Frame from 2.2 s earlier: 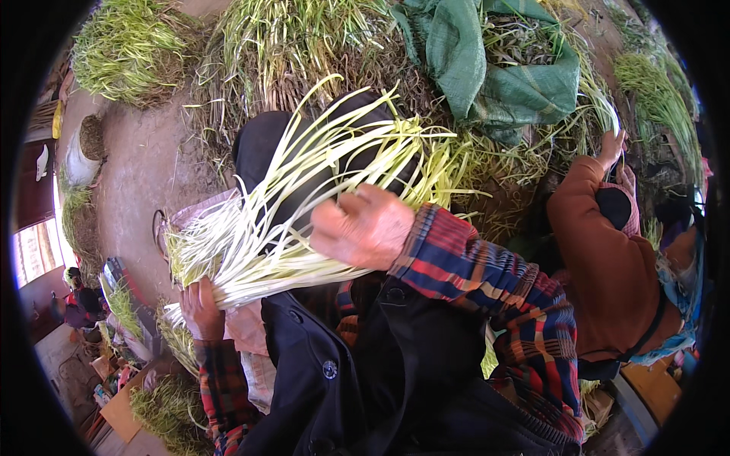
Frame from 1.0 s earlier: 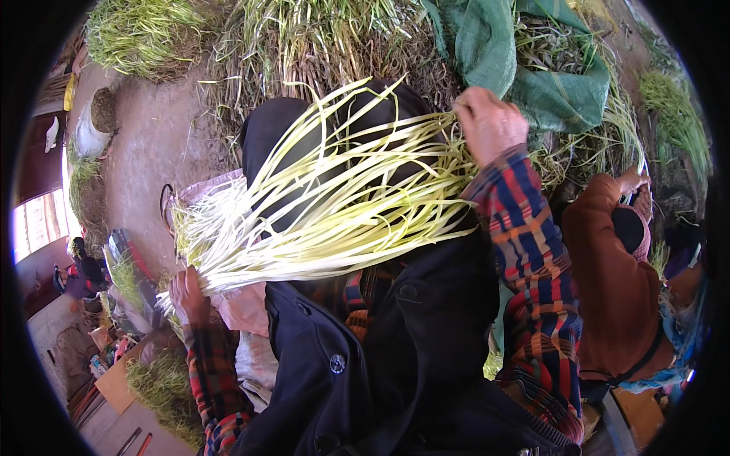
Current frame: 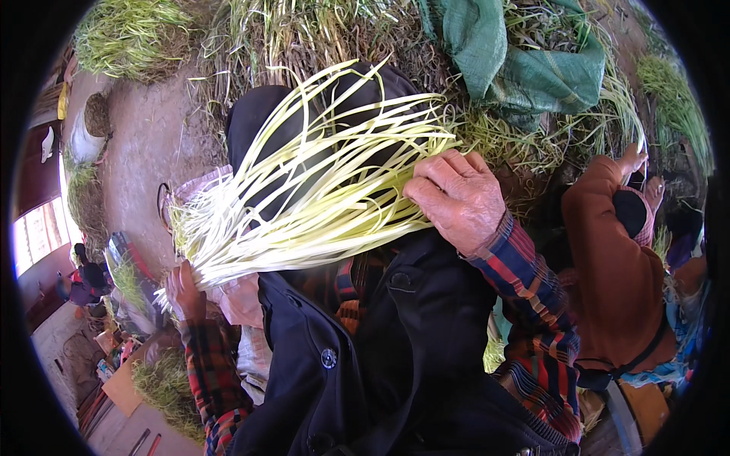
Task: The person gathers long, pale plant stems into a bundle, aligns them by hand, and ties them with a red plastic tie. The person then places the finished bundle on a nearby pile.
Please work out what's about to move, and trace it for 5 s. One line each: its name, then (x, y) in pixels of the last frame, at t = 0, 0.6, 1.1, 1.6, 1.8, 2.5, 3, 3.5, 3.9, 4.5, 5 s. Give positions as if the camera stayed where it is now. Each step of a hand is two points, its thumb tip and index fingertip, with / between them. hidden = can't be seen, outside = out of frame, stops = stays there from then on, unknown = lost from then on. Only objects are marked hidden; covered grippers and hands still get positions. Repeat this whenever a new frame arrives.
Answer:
right hand: (419, 195)/(417, 188) (507, 156)/(490, 133) (434, 187)/(437, 178) (472, 159)/(459, 142) (429, 182)/(416, 167) (415, 187)/(412, 172) (409, 186)/(401, 171) (408, 167)/(410, 159) (515, 122)/(524, 128) (408, 247)/(388, 223) (460, 200)/(454, 178)

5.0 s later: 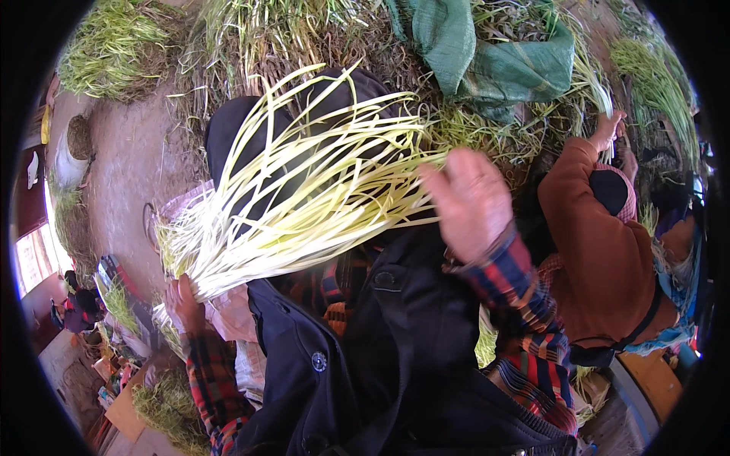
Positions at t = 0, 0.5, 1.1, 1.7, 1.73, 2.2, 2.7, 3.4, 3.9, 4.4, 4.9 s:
handful of long pale stems: (310, 213) (306, 213) (301, 210) (301, 211) (300, 211) (302, 212) (303, 210) (294, 217) stops
left hand: (185, 289)/(184, 275) (182, 291)/(180, 274) (182, 290)/(178, 274) (182, 291)/(177, 274) (181, 290)/(177, 274) (182, 291)/(179, 273) (184, 290)/(180, 274) (191, 287)/(186, 274) (199, 283)/(193, 270) stops
right hand: (439, 192)/(432, 171) (423, 136)/(425, 132) (475, 137)/(480, 138) (430, 172)/(425, 155) (427, 174)/(423, 159) (448, 146)/(456, 130) (422, 146)/(426, 140) (375, 125)/(351, 110) (358, 149)/(358, 144) (335, 131)/(324, 115) (329, 138)/(316, 118)

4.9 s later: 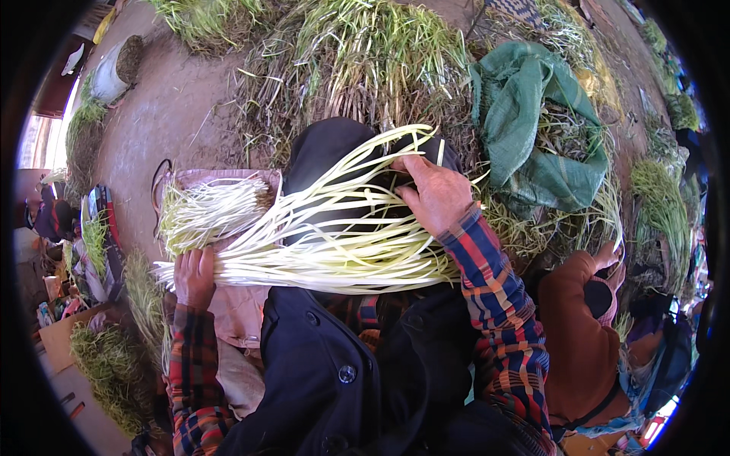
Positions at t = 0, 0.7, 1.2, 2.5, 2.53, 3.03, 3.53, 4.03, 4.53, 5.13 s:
handful of long pale stems: (331, 243) (330, 243) (326, 234) (524, 145) (506, 162) (398, 205) (372, 222) (371, 227) (372, 226) (327, 225)
left hand: (207, 261)/(207, 247) (208, 264)/(208, 249) (205, 257)/(205, 248) (383, 225)/(388, 212) (373, 245)/(375, 235) (284, 300)/(289, 289) (270, 320)/(270, 312) (285, 321)/(284, 317) (280, 323)/(278, 317) (224, 304)/(222, 292)
right hand: (402, 187)/(400, 166) (452, 158)/(457, 163) (376, 197)/(385, 188) (463, 261)/(468, 254) (467, 265)/(472, 256) (379, 251)/(356, 231) (516, 245)/(517, 229) (448, 210)/(467, 175) (502, 182)/(503, 179) (516, 260)/(516, 241)

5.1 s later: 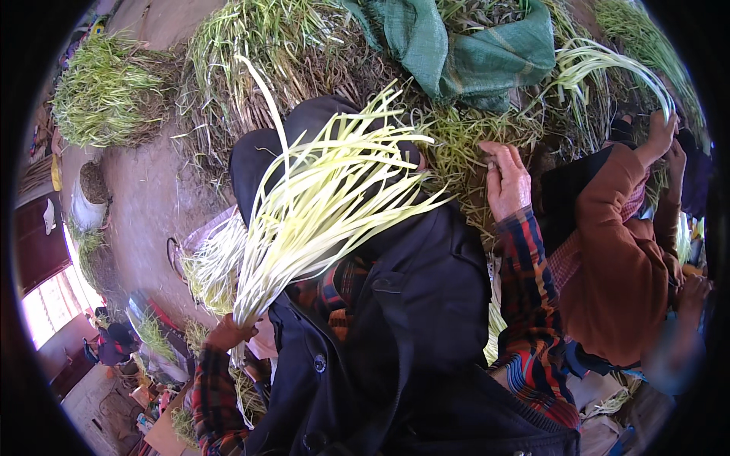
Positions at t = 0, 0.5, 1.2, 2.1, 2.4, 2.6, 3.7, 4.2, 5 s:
handful of long pale stems: (310, 219) (308, 224) (307, 225) (319, 228) (321, 229) (306, 236) (239, 273) (239, 272) (137, 289)
left hand: (256, 333)/(252, 324) (255, 336)/(253, 325) (256, 336)/(249, 321) (260, 334)/(254, 323) (257, 332)/(247, 319) (203, 314)/(203, 308) (152, 316)/(147, 308) (151, 324)/(144, 315) (83, 327)/(79, 328)
right hand: (495, 167)/(482, 147) (463, 180)/(444, 164) (453, 152)/(450, 152) (421, 167)/(416, 160) (431, 165)/(433, 159) (464, 114)/(456, 98) (378, 236)/(372, 230) (335, 218)/(323, 215) (306, 153)/(288, 144)

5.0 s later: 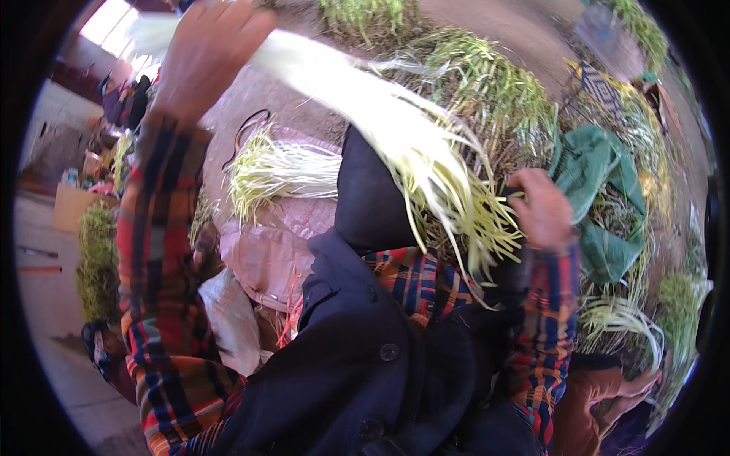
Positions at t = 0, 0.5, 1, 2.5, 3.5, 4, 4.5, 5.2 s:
handful of long pale stems: (359, 103) (449, 83) (493, 83) (241, 142) hidden hidden hidden hidden
left hand: (258, 33)/(259, 26) (438, 42)/(455, 32) (472, 128)/(452, 98) (222, 71)/(212, 67) (325, 178)/(325, 173) (323, 175)/(324, 165) (323, 176)/(325, 162) (326, 181)/(329, 168)
right hand: (515, 194)/(515, 180) (422, 107)/(457, 54) (485, 115)/(506, 99) (425, 206)/(426, 203) (341, 171)/(340, 167) (337, 173)/(336, 172) (335, 178)/(337, 177) (356, 166)/(360, 167)

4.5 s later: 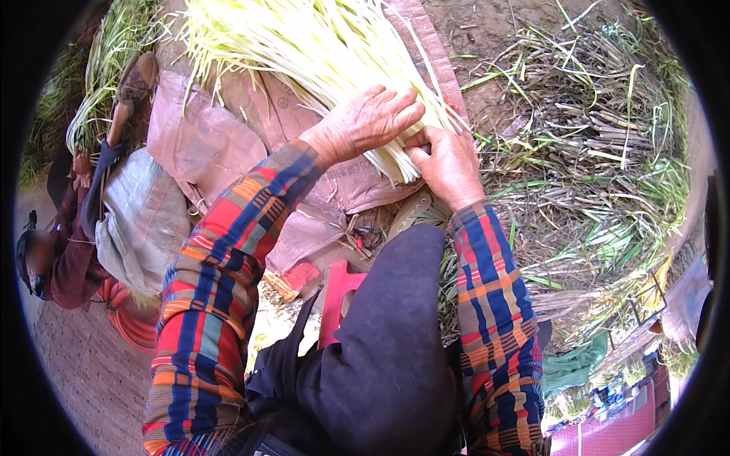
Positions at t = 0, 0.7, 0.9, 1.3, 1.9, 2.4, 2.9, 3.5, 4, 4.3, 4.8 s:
thick bundle of pale stems: (319, 59) (319, 59) (319, 59) (319, 59) (319, 59) (340, 74) (343, 72) (336, 72) (335, 72) (336, 74) (343, 73)
left hand: (393, 127)/(416, 106) (389, 130)/(412, 109) (386, 125)/(415, 101) (370, 150)/(403, 114) (357, 155)/(344, 154) (382, 123)/(377, 118) (400, 125)/(391, 121) (402, 131)/(395, 120) (406, 129)/(398, 119) (408, 125)/(399, 117) (412, 144)/(391, 126)
right hand: (409, 151)/(413, 146) (458, 168)/(460, 170) (488, 194)/(496, 196) (482, 143)/(483, 138) (488, 128)/(498, 140) (421, 126)/(455, 117) (396, 156)/(448, 116) (385, 176)/(438, 128) (389, 175)/(439, 125) (393, 174)/(435, 126) (407, 150)/(442, 121)

